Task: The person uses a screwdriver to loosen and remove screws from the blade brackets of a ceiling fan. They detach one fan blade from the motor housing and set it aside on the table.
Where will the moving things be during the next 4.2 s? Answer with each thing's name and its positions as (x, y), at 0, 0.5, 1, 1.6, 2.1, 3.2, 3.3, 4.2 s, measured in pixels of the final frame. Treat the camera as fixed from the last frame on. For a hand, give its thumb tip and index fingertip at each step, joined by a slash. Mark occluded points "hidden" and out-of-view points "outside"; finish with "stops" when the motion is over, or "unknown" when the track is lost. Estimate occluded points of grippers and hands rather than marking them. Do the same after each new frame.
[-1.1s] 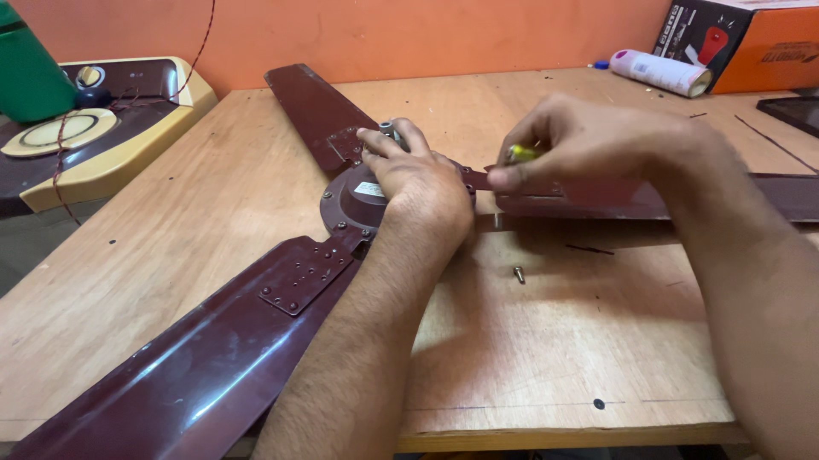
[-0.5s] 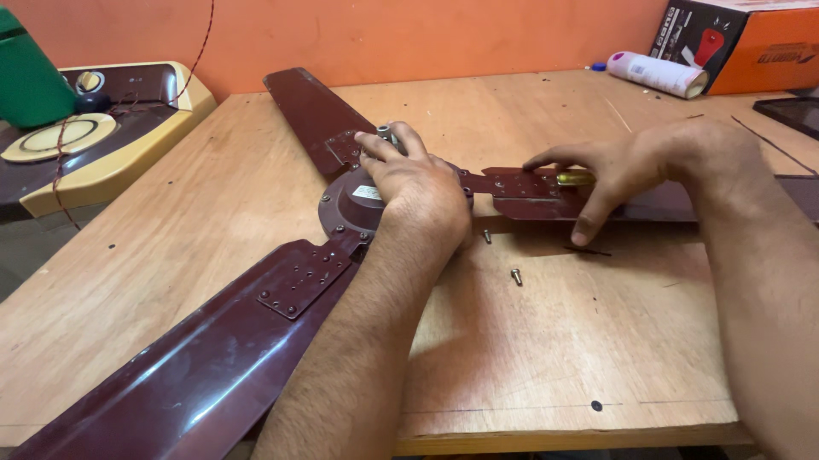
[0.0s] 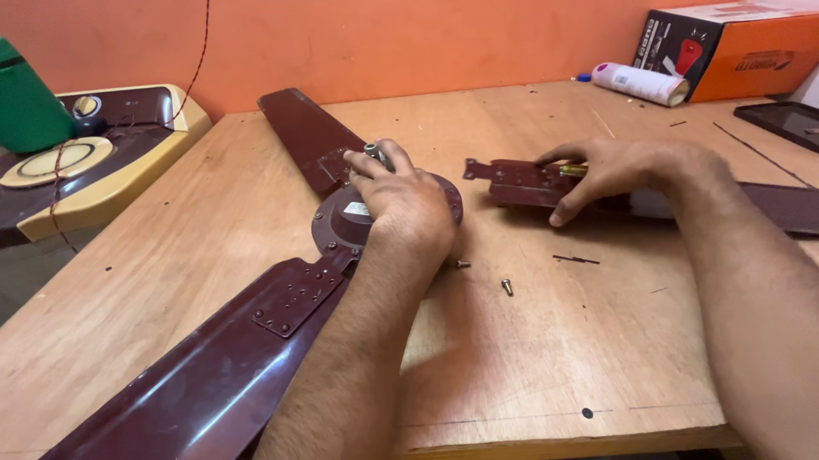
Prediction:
yellow-handled screwdriver: (572, 170) (630, 152) (627, 135) (508, 164) (516, 164) (515, 160) (519, 154) (478, 162)
maroon fan blade with bracket: (659, 202) (743, 209) (749, 221) (741, 224) stops
maroon ceiling fan motor with blades: (384, 220) (386, 219) (387, 221) (386, 221) (385, 225) (388, 237) (388, 238) (366, 240)
left hand: (432, 242)/(399, 177) (435, 242)/(405, 172) (443, 250)/(406, 175) (436, 249)/(408, 166) (489, 222)/(420, 154) (465, 264)/(419, 184) (478, 246)/(419, 174) (425, 208)/(397, 183)
right hand: (558, 230)/(545, 161) (580, 188)/(630, 156) (591, 149)/(627, 143) (488, 186)/(504, 174) (489, 181)/(511, 170) (490, 173)/(507, 167) (495, 163)/(517, 160) (456, 111)/(467, 164)

